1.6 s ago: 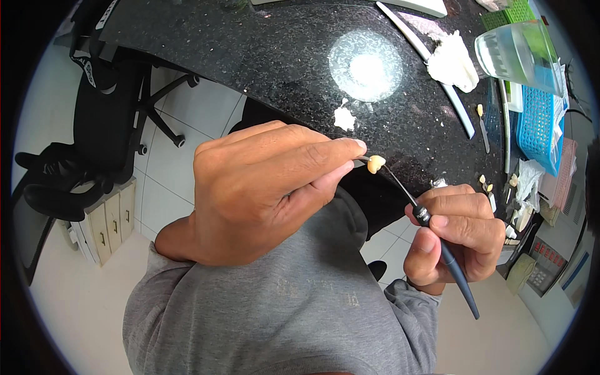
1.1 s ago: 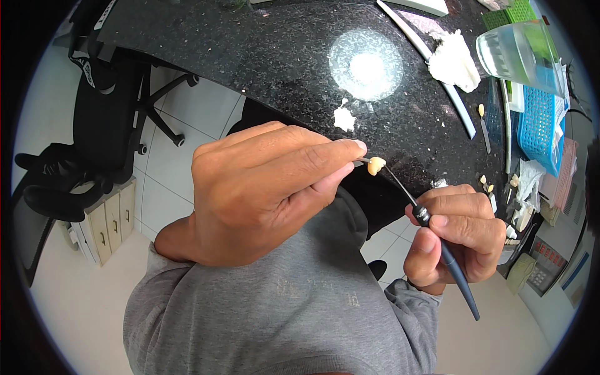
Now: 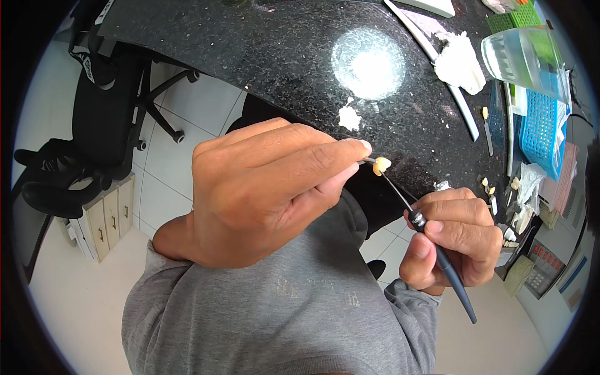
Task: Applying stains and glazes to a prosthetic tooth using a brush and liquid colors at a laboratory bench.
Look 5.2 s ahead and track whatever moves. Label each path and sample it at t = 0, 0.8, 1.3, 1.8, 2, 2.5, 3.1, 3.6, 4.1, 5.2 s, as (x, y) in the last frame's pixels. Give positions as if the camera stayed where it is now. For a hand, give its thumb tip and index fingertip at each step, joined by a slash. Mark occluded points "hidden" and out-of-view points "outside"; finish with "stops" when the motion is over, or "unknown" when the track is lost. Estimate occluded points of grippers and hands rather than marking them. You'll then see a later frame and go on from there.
dark-handled fine brush: (435, 247) (426, 246) (429, 244) (434, 246) (433, 245) (434, 245) (440, 256) (409, 240) (406, 240) (417, 234)
metal forceps with prosthetic tooth: (368, 162) (372, 161) (371, 161) (371, 163) (370, 165) (372, 166) (345, 193) (359, 193) (358, 193) (343, 220)
left hand: (334, 160)/(357, 143) (329, 160)/(355, 146) (333, 161)/(357, 146) (333, 162)/(360, 147) (333, 164)/(359, 147) (334, 165)/(361, 149) (346, 173)/(353, 158) (348, 162)/(358, 143) (348, 165)/(356, 147) (330, 144)/(355, 146)
right hand: (407, 226)/(441, 224) (398, 226)/(431, 230) (402, 227)/(434, 230) (408, 231)/(438, 232) (410, 233)/(437, 231) (414, 239)/(437, 234) (405, 226)/(449, 218) (387, 201)/(417, 198) (373, 197)/(405, 201) (377, 203)/(422, 201)

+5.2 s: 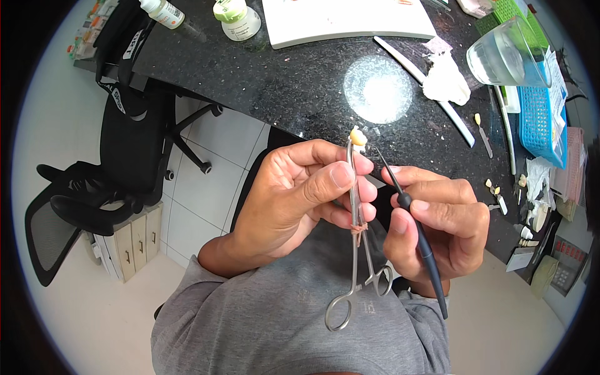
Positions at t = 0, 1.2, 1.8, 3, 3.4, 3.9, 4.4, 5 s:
dark-handled fine brush: (419, 231) (415, 231) (412, 229) (407, 232) stops
right hand: (384, 209)/(419, 202) (375, 204)/(409, 197) (385, 211)/(410, 194) (369, 208)/(402, 198) (368, 204)/(399, 195) (378, 210)/(405, 193) (375, 210)/(401, 195) (369, 208)/(401, 202)

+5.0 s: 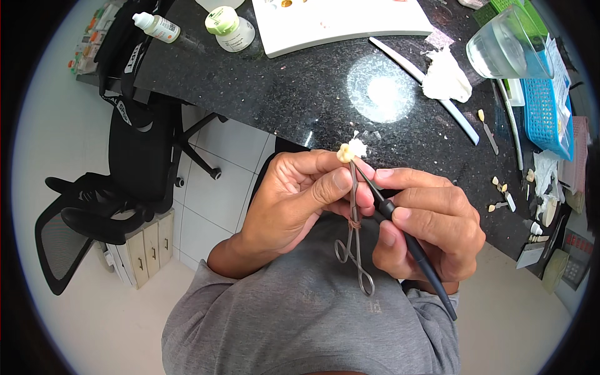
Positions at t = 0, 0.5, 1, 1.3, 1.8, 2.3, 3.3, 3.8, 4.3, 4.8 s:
dark-handled fine brush: (409, 238) (414, 235) (412, 234) (410, 234) (413, 240) (415, 245) (541, 239) (501, 176) (519, 313) (460, 294)
metal forceps with prosthetic tooth: (354, 220) (355, 217) (354, 217) (354, 217) (354, 217) (356, 217) (373, 242) (396, 251) (420, 257) (430, 277)
tooth shade guide tab: (487, 132) (487, 132) (487, 132) (487, 132) (487, 132) (487, 132) (487, 132) (511, 155) (526, 314) (465, 281)
left hand: (345, 169)/(365, 174) (343, 171)/(367, 172) (345, 171)/(363, 175) (346, 169)/(365, 173) (347, 170)/(365, 175) (344, 172)/(366, 173) (360, 223)/(373, 214) (390, 235)/(402, 237) (429, 232)/(430, 238) (441, 256)/(441, 262)

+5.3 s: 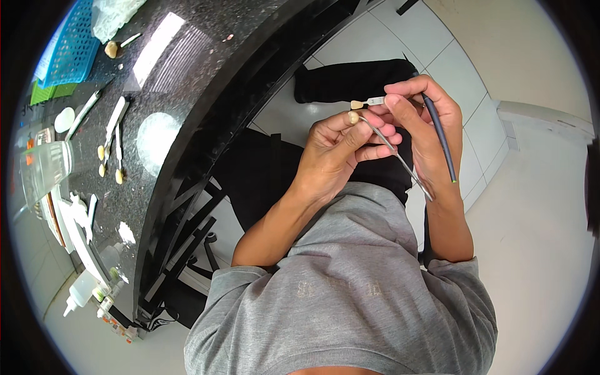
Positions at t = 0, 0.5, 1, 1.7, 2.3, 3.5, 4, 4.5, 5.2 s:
dark-handled fine brush: (435, 116) (428, 108) (420, 106) (408, 111) (405, 122) (277, 189) (247, 218) (243, 229) (365, 157)
metal forceps with prosthetic tooth: (394, 152) (386, 153) (377, 154) (363, 164) (358, 174) (266, 242) (256, 260) (254, 266) (320, 206)
tooth shade guide tab: (374, 101) (367, 97) (353, 101) (335, 108) (338, 131) (247, 199) (224, 228) (220, 236) (299, 150)
right hand: (394, 94)/(390, 91) (389, 89)/(384, 85) (373, 95)/(374, 88) (361, 99)/(360, 91) (361, 118)/(361, 113) (258, 195)/(262, 191) (232, 227)/(237, 218) (229, 236)/(232, 225) (316, 150)/(314, 139)

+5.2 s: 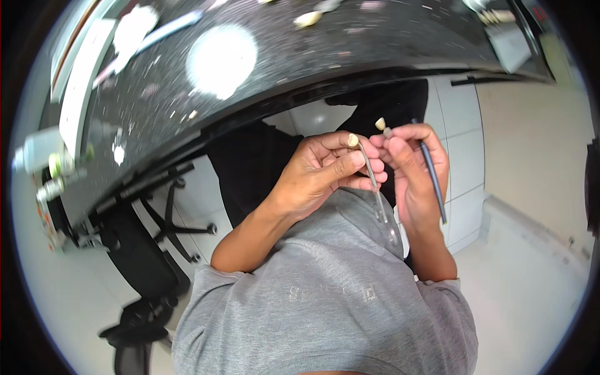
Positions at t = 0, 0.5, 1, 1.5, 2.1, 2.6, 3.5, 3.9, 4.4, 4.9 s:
dark-handled fine brush: (430, 164) (497, 168) (492, 160) (492, 155) (498, 163) (526, 181) hidden hidden hidden (47, 78)
metal forceps with prosthetic tooth: (374, 186) (446, 185) (453, 175) (451, 171) (431, 166) (354, 202) (129, 216) (133, 214) (124, 217) (125, 218)
tooth shade guide tab: (387, 133) (456, 157) (453, 148) (450, 145) (463, 142) (373, 74) (121, 104) stops
left hand: (361, 151)/(374, 154) (435, 157)/(445, 156) (441, 148)/(450, 146) (437, 145)/(447, 142) (425, 150)/(433, 140) (349, 183)/(359, 165) (127, 208)/(121, 198) (136, 213)/(127, 201) (123, 216)/(125, 207) (126, 219)/(123, 205)
right hand: (398, 141)/(399, 133) (469, 155)/(468, 146) (465, 148)/(466, 141) (463, 144)/(463, 136) (476, 144)/(478, 144) (393, 94)/(438, 76) (43, 91)/(50, 80) (55, 92)/(63, 85) (53, 98)/(65, 88) (53, 100)/(65, 88)

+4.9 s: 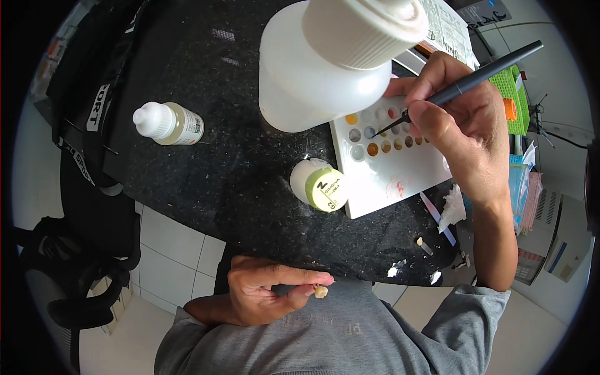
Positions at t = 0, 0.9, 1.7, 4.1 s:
dark-handled fine brush: (457, 88) (459, 88) (435, 314) (469, 90)
metal forceps with prosthetic tooth: (318, 288) (318, 288) (332, 283) (342, 286)
left hand: (316, 289)/(322, 276) (315, 287)/(323, 276) (333, 268)/(340, 261) (334, 283)/(341, 273)
right hand: (424, 111)/(415, 108) (421, 109)/(416, 107) (426, 314)/(442, 299) (436, 97)/(422, 100)

